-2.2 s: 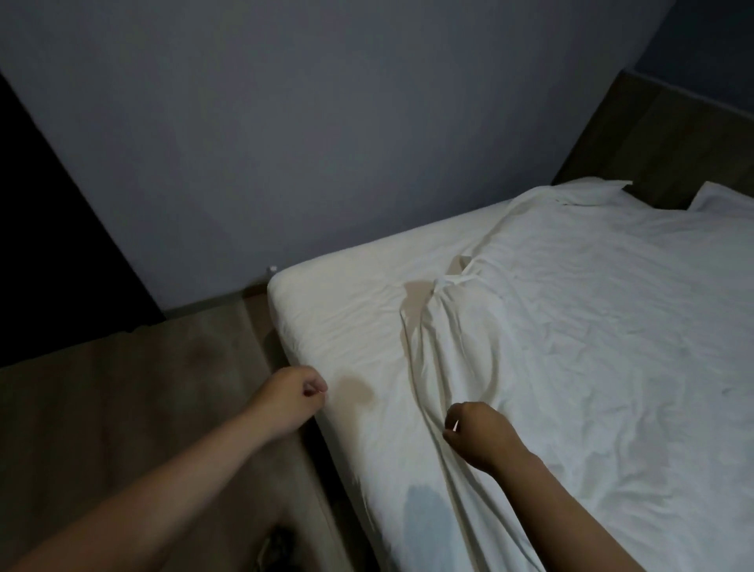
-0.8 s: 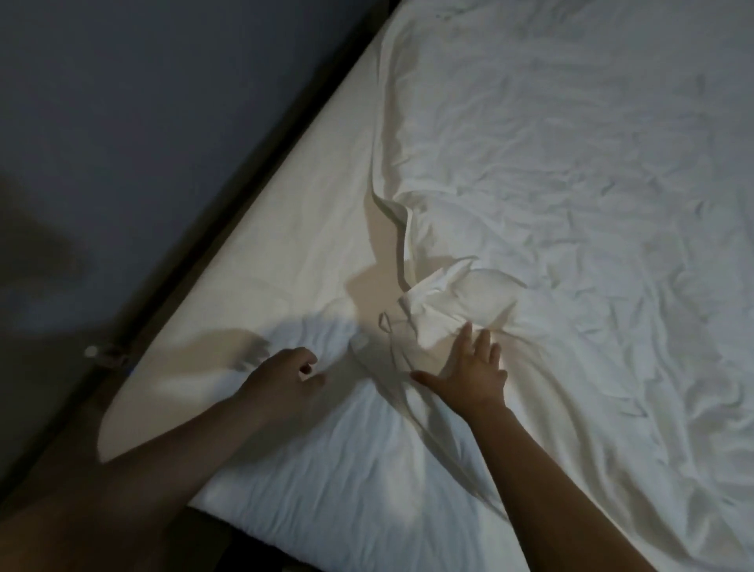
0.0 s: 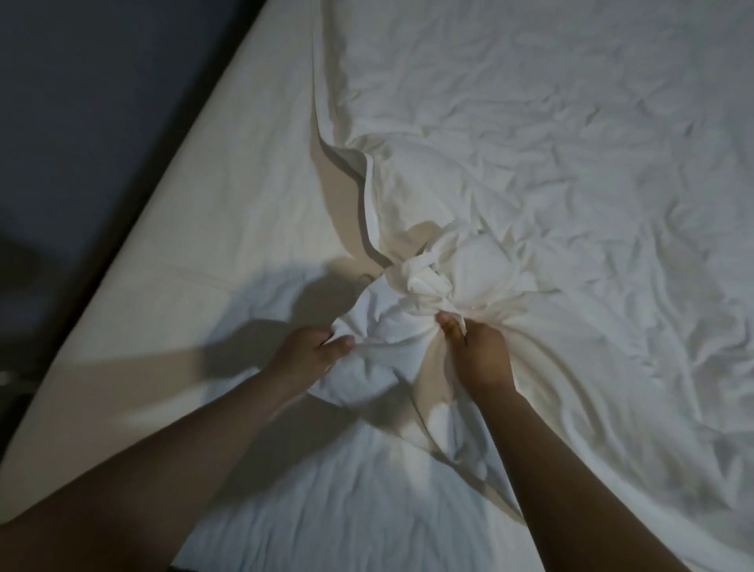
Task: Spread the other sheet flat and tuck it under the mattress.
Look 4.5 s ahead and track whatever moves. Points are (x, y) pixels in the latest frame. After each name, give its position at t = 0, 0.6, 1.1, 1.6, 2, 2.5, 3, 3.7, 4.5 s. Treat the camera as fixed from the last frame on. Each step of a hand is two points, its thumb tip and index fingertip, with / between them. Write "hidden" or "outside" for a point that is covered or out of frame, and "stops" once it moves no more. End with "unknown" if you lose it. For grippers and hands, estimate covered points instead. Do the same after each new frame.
white sheet (duvet cover): (577, 212) (628, 203) (581, 243) (331, 371) (509, 399) stops
left hand: (358, 337)/(325, 365) outside unknown
right hand: (443, 312)/(448, 332) (397, 486)/(417, 571) unknown

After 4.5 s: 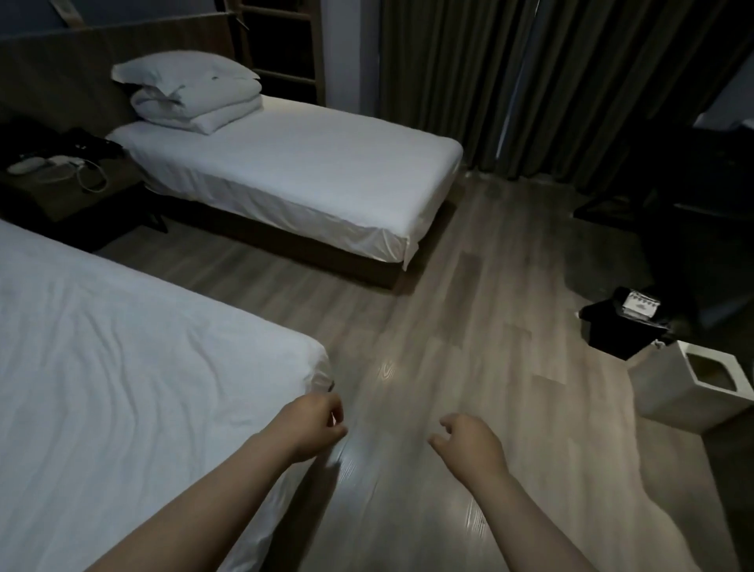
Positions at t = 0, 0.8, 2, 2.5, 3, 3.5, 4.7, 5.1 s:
white sheet (duvet cover): (106, 377) (106, 377) (106, 377) (106, 377) (106, 377) (106, 377) (97, 416) (81, 370)
left hand: (351, 419)/(344, 418) (365, 271)/(361, 270) (276, 244)/(272, 245) (237, 290)/(233, 293) (250, 304)/(251, 314) (268, 319)/(262, 344) (253, 356)/(274, 354) (267, 302)/(286, 296)
right hand: (432, 434)/(440, 438) (418, 277)/(421, 273) (298, 212)/(290, 213) (230, 243)/(218, 248) (197, 275)/(184, 289) (226, 303)/(215, 331) (218, 332)/(222, 326) (231, 284)/(233, 276)

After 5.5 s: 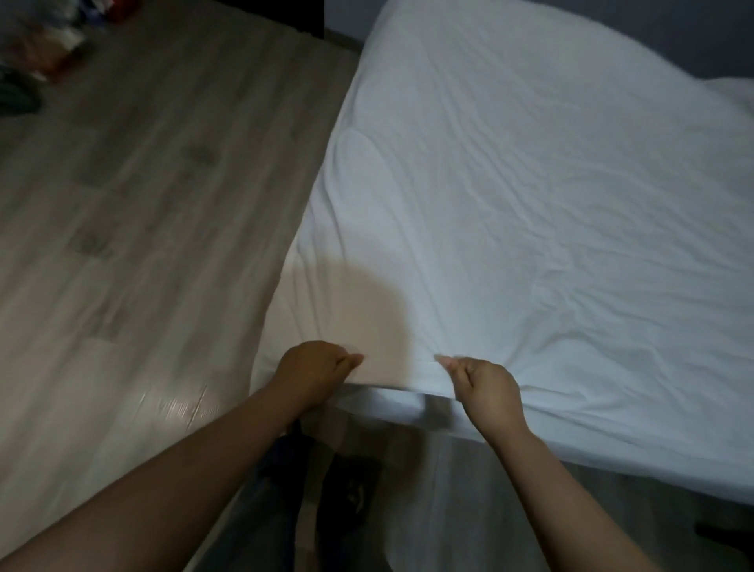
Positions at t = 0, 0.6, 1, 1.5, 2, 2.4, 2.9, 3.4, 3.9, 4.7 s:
white sheet (duvet cover): (554, 224) (562, 185) (567, 106) (602, 39) (512, 31) (459, 68) (400, 85) (373, 112) (372, 124) (368, 126)
left hand: (361, 351)/(341, 368) (377, 318)/(347, 346) (384, 175)/(347, 196) (420, 37)/(382, 58) (416, 6)/(391, 19) (341, 118)/(336, 117) (309, 158)/(307, 183) (293, 171)/(292, 186) (308, 183)/(315, 194) (301, 181)/(301, 198)
right hand: (442, 353)/(450, 375) (472, 310)/(483, 346) (489, 183)/(504, 223) (511, 45)/(533, 79) (478, 20)/(485, 44) (398, 106)/(412, 102) (329, 119)/(344, 118) (325, 125)/(335, 136) (323, 138)/(334, 145) (323, 141)/(334, 146)

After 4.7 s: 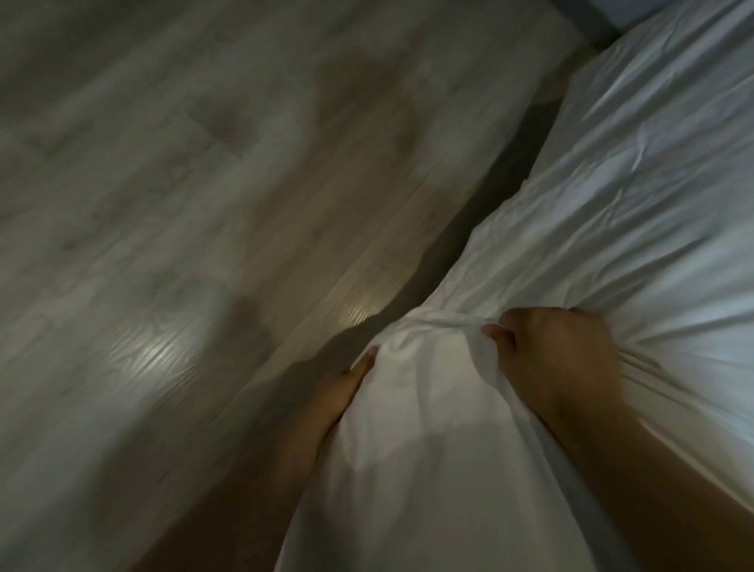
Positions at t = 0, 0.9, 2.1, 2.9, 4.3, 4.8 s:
white sheet (duvet cover): (630, 307) (633, 305) hidden hidden outside outside
left hand: (373, 341)/(359, 352) (322, 254)/(289, 299) outside unknown
right hand: (486, 312)/(509, 338) (483, 283)/(507, 310) outside unknown

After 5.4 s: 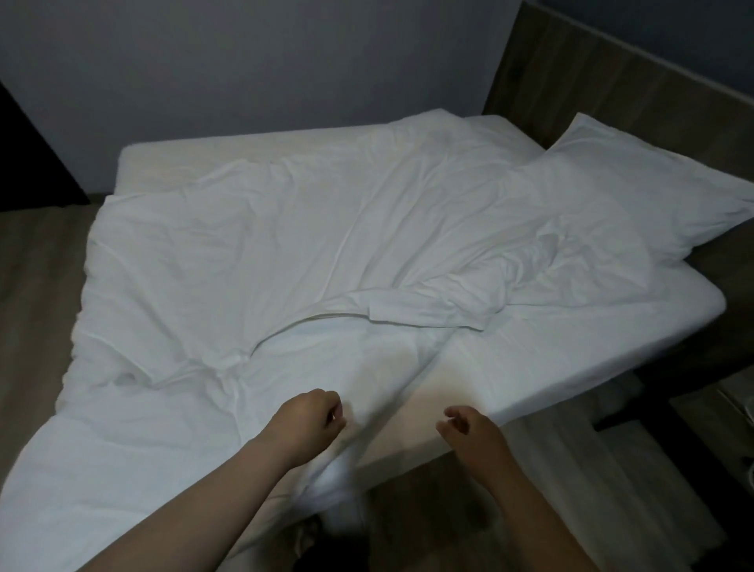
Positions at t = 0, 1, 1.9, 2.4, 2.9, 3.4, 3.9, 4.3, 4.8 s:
white sheet (duvet cover): (342, 265) (342, 265) (376, 208) (357, 220) (357, 242) (410, 248) (425, 287) (423, 284) (418, 261)
left hand: (342, 411)/(334, 418) (341, 323)/(329, 308) (342, 222)/(334, 235) (374, 285)/(362, 289) (395, 307)/(378, 291) (448, 299)/(434, 279) (450, 328)/(444, 317) (455, 309)/(448, 309) (446, 275)/(431, 266)
right hand: (439, 422)/(443, 409) (414, 314)/(416, 325) (425, 203)/(434, 203) (422, 277)/(440, 271) (432, 277)/(441, 298) (504, 310)/(518, 327) (523, 346)/(541, 363) (539, 315)/(535, 326) (522, 260)/(520, 273)

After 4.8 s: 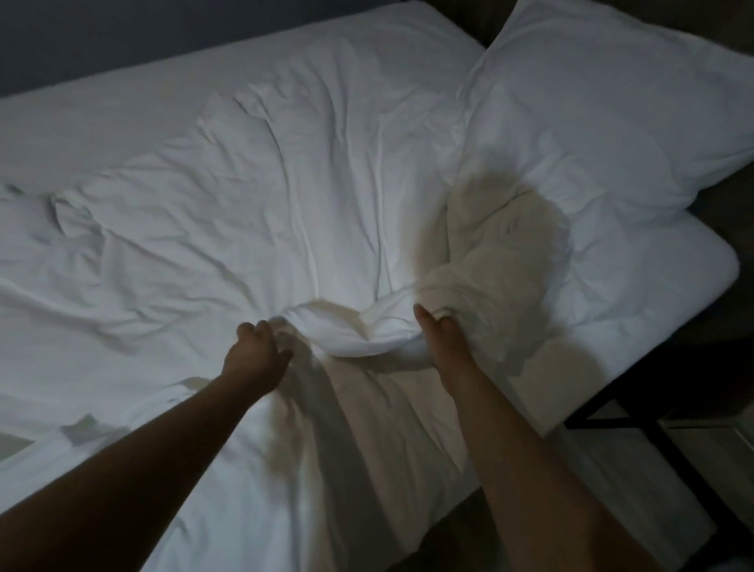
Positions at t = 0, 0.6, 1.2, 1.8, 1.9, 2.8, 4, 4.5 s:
white sheet (duvet cover): (306, 265) (346, 215) (346, 215) (346, 215) (346, 215) (346, 215) (514, 161) (539, 143)
left hand: (288, 351)/(264, 333) (360, 436)/(357, 403) outside/(457, 536) outside outside (726, 305)/(704, 290) (627, 186)/(608, 188) (614, 155)/(574, 174)
right hand: (415, 307)/(422, 318) (507, 471)/(500, 466) outside outside outside outside (659, 215)/(651, 234) (638, 221)/(660, 233)

